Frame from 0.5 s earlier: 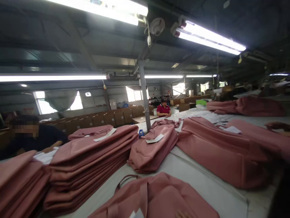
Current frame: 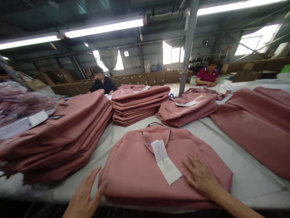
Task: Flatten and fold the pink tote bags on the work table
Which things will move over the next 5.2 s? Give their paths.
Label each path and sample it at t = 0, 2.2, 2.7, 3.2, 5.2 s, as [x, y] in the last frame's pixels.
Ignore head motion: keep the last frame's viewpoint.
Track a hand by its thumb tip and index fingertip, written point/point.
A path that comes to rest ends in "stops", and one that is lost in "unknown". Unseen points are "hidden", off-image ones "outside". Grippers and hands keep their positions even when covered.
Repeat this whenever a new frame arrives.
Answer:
pink tote bag with white tags: [164, 165] [161, 150] [165, 145] [159, 159] [133, 150]
right hand: [186, 174]/[184, 160] [163, 151]/[157, 139] [153, 151]/[153, 142] [160, 158]/[156, 148] [112, 144]/[117, 144]

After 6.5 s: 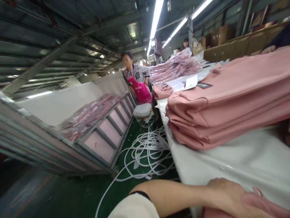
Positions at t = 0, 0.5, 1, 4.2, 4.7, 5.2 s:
pink tote bag with white tags: [258, 211] outside hidden hidden hidden hidden
left hand: outside/[258, 209] [257, 205]/[240, 195] [232, 195]/[230, 193] unknown

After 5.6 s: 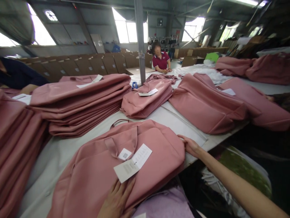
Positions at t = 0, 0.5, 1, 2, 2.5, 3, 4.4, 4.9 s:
pink tote bag with white tags: [122, 167] [123, 169] [128, 168] [121, 163] [125, 160] [119, 149] [115, 149] [122, 148]
left hand: [131, 205]/[134, 181] [132, 203]/[134, 179] [133, 207]/[134, 179] [114, 193]/[119, 183] [125, 182]/[130, 173] [99, 154]/[101, 142] [91, 155]/[95, 153] [111, 142]/[115, 149]
right hand: [182, 141]/[177, 136] [180, 145]/[178, 138] [177, 140]/[174, 133] unknown

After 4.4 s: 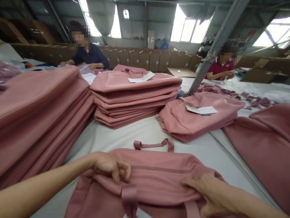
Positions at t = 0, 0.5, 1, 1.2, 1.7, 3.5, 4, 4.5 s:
pink tote bag with white tags: [150, 191] [156, 185] [155, 184] [155, 185] [153, 183] [142, 182] [146, 173] [150, 166]
left hand: [120, 181]/[125, 178] [144, 167]/[144, 176] [124, 145]/[127, 159] [119, 149]/[123, 156] [120, 145]/[117, 149] [166, 179]/[161, 178] unknown

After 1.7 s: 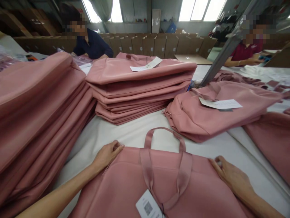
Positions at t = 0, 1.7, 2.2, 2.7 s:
pink tote bag with white tags: [161, 191] [149, 192] [153, 181] [157, 172]
left hand: [124, 145]/[121, 148] [179, 198]/[172, 193] unknown
right hand: [216, 165]/[213, 158] [163, 154]/[162, 149] unknown

